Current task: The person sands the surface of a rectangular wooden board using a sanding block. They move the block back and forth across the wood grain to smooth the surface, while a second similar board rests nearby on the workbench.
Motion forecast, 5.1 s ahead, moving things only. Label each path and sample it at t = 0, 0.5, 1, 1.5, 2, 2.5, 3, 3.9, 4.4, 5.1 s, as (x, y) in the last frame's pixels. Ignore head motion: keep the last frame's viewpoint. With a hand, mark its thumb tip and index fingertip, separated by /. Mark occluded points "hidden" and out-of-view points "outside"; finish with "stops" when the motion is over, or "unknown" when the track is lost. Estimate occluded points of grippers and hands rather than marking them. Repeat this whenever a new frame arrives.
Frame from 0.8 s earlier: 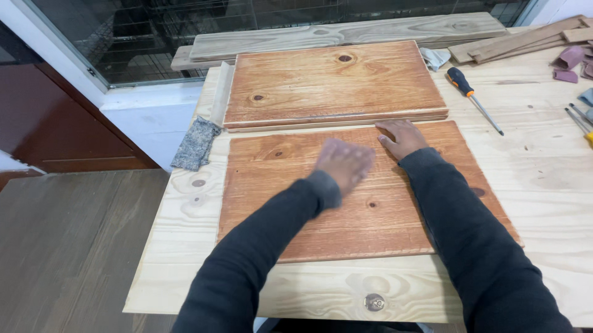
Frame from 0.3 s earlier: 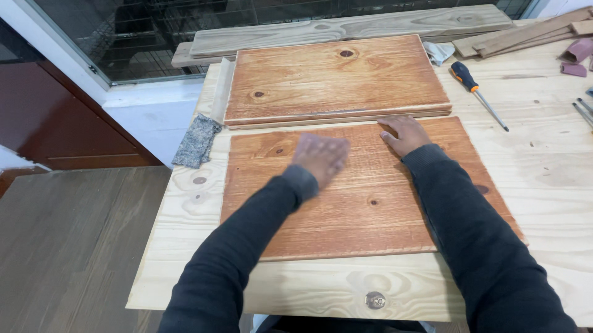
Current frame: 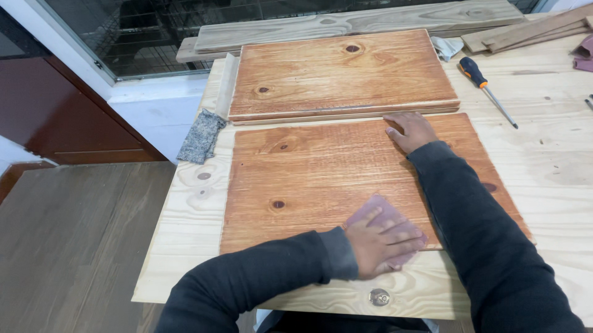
purple sandpaper sheet: (385, 231) (391, 237) (342, 241) (265, 229) (338, 159) (353, 150) (313, 145) (255, 143) (259, 151) (278, 174)
left hand: (397, 259)/(416, 238) (397, 259)/(417, 237) (352, 271)/(372, 246) (282, 250)/(294, 223) (357, 180)/(359, 161) (375, 172)/(379, 154) (336, 159)/(339, 140) (282, 151)/(281, 133) (284, 165)/(285, 146) (295, 190)/(301, 167)

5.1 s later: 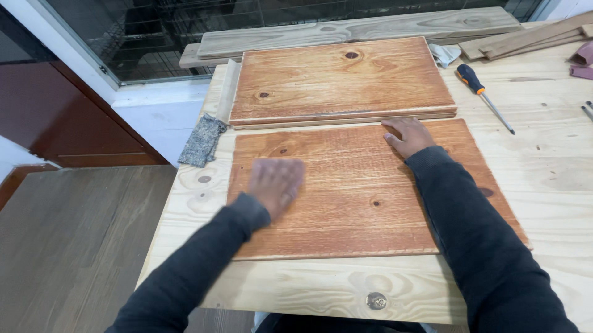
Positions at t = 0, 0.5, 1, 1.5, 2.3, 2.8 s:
purple sandpaper sheet: (276, 178) (266, 227) (262, 144) (326, 158) (325, 163) (311, 144)
left hand: (293, 194)/(299, 171) (282, 248)/(291, 219) (284, 153)/(283, 132) (346, 179)/(350, 159) (343, 178)/(348, 160) (335, 158)/(335, 139)

